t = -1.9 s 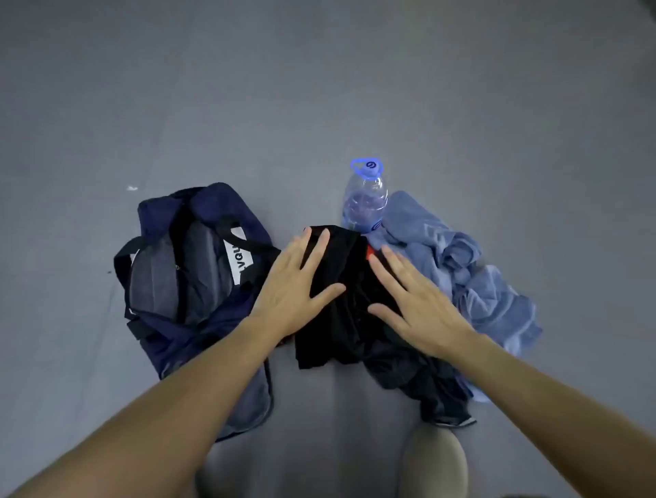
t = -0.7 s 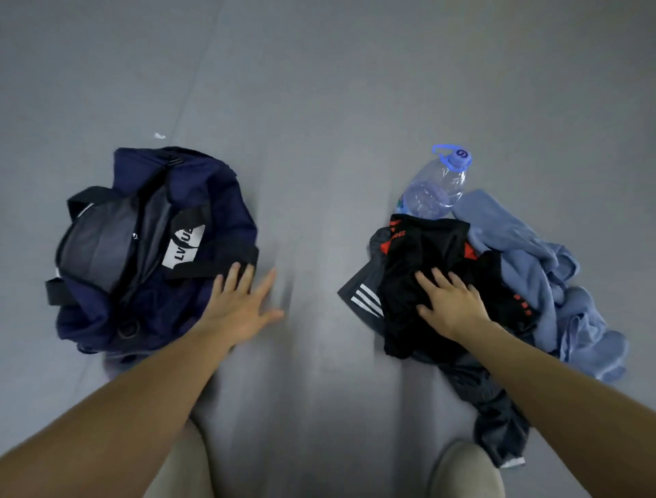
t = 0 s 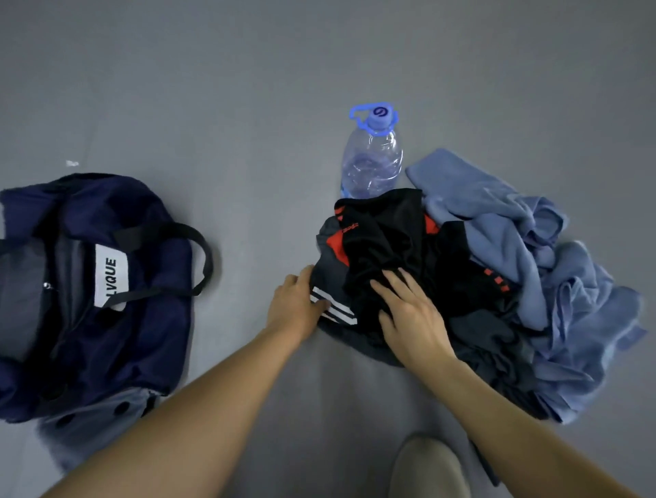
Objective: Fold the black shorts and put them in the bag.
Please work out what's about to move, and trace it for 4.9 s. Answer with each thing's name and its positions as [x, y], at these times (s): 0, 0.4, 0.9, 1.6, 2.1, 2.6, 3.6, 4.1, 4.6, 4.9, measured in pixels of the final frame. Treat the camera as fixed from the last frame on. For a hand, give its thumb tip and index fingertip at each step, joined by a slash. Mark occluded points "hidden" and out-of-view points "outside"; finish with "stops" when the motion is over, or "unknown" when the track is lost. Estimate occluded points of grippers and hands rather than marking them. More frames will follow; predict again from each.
black shorts with red stripes: [400, 252] [423, 260] hidden hidden hidden hidden hidden hidden outside outside
left hand: [326, 302]/[313, 267] [349, 270]/[341, 236] [85, 264]/[25, 94] unknown
right hand: [384, 311]/[376, 281] [413, 244]/[399, 245] unknown

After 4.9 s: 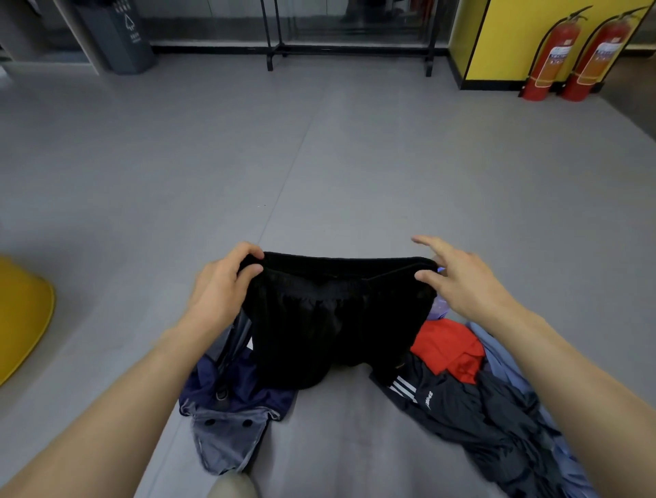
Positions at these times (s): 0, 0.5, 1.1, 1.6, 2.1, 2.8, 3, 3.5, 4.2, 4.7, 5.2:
black shorts with red stripes: [333, 313] [333, 240] [342, 352] [346, 351] [343, 358] [329, 349] [321, 352] [320, 345] [346, 348] [344, 354] [343, 340]
left hand: [256, 264]/[259, 259] [257, 181]/[255, 176] [265, 426]/[282, 405] [361, 382]/[353, 352] [408, 440]/[381, 395] [348, 407]/[340, 380] [300, 401]/[299, 381] [308, 417]/[305, 383] [353, 412]/[347, 384] [354, 434]/[343, 397] [356, 413]/[343, 374]
right hand: [416, 273]/[410, 254] [423, 184]/[413, 177] [387, 444]/[378, 427] [385, 318]/[384, 303] [386, 317]/[391, 307] [363, 290]/[366, 276] [316, 282]/[321, 268] [331, 385]/[321, 367] [369, 440]/[363, 401] [376, 446]/[364, 418] [370, 418]/[363, 394]

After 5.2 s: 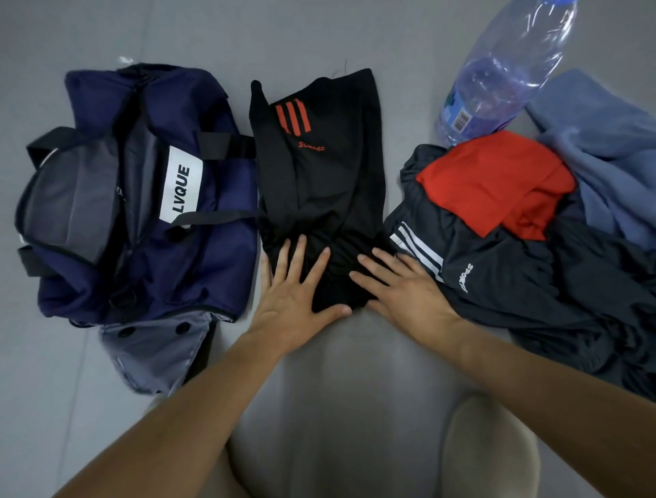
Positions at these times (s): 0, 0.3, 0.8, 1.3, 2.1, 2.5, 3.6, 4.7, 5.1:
black shorts with red stripes: [320, 190] [320, 185] [321, 193] [319, 194] [328, 211] [327, 205] hidden hidden outside
left hand: [348, 303]/[325, 246] [328, 308]/[323, 266] [309, 302]/[317, 281] [288, 293]/[307, 259] [319, 331]/[322, 287] [314, 314]/[328, 299] unknown
right hand: [370, 300]/[358, 270] [357, 275]/[361, 267] [383, 297]/[363, 277] [381, 281]/[360, 271] [387, 330]/[358, 307] [370, 303]/[351, 284] unknown

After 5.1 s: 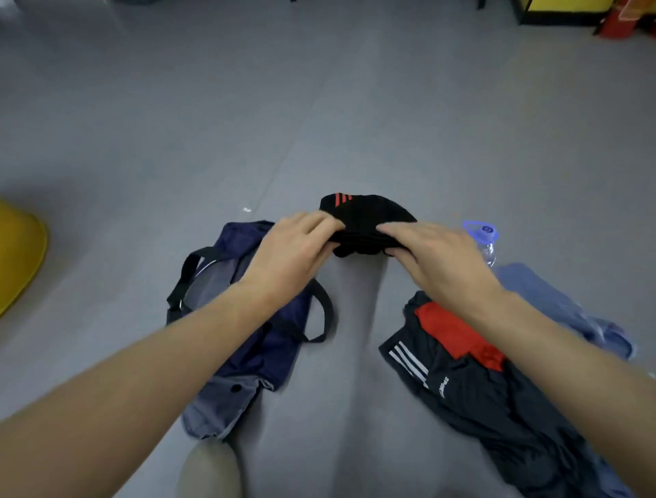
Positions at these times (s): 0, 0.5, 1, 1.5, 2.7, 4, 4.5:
black shorts with red stripes: [364, 223] [361, 330] [366, 309] [364, 309] [360, 330] stops
left hand: [331, 240]/[336, 228] [333, 404]/[337, 392] [344, 346]/[358, 333] [348, 380]/[355, 339] [352, 374]/[350, 345] [337, 340]/[339, 318] [337, 354]/[344, 324]
right hand: [393, 250]/[382, 229] [367, 412]/[362, 398] [382, 348]/[381, 333] [384, 370]/[375, 346] [362, 389]/[369, 349] [376, 347]/[375, 324] [374, 361]/[372, 328]

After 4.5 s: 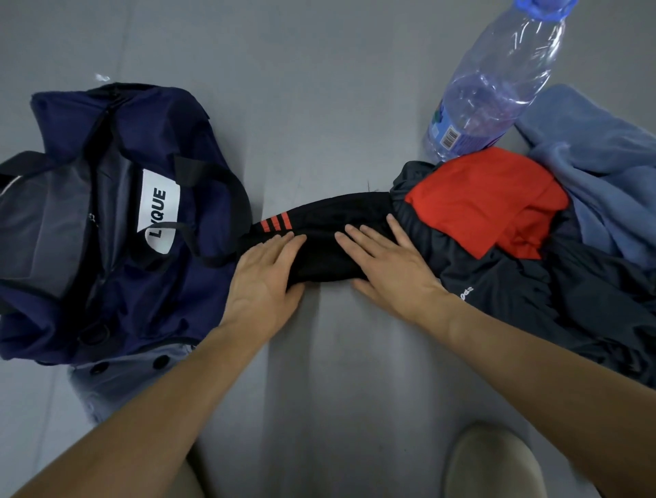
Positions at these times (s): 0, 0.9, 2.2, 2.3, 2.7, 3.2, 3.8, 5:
black shorts with red stripes: [323, 238] [321, 270] [326, 252] [324, 254] [229, 265] [176, 230] [183, 216] [112, 184]
navy duffel bag: [113, 228] [113, 228] [113, 228] [113, 228] [113, 228] [119, 239] [176, 248] [152, 242]
left hand: [297, 282]/[299, 236] [311, 299]/[303, 242] [323, 252]/[269, 160] [309, 246]/[265, 165] [192, 255]/[178, 189] [102, 284]/[79, 240] [252, 311]/[237, 273] outside
right hand: [354, 280]/[343, 233] [333, 292]/[350, 257] [328, 253]/[364, 158] [324, 257]/[355, 153] [250, 270]/[217, 188] [192, 215]/[149, 129] [193, 210]/[180, 145] [108, 197]/[113, 152]

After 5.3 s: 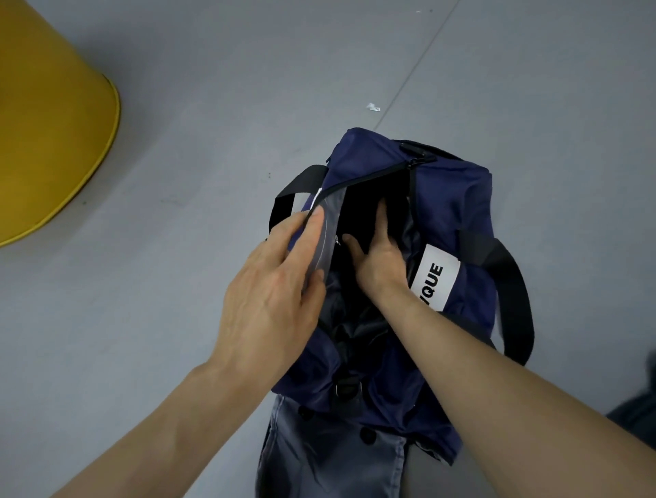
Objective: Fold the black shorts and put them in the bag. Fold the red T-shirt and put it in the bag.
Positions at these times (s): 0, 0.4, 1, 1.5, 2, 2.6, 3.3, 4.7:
black shorts with red stripes: [369, 214] [375, 227] [375, 227] [375, 227] [375, 227] [375, 227] hidden hidden
dark gray garment with white stripes: [638, 416] [638, 416] [638, 416] [638, 416] [638, 416] outside hidden hidden
left hand: [313, 272]/[313, 211] [452, 316]/[422, 226] outside outside outside unknown
right hand: [346, 233]/[384, 198] [480, 360]/[497, 269] outside outside outside unknown

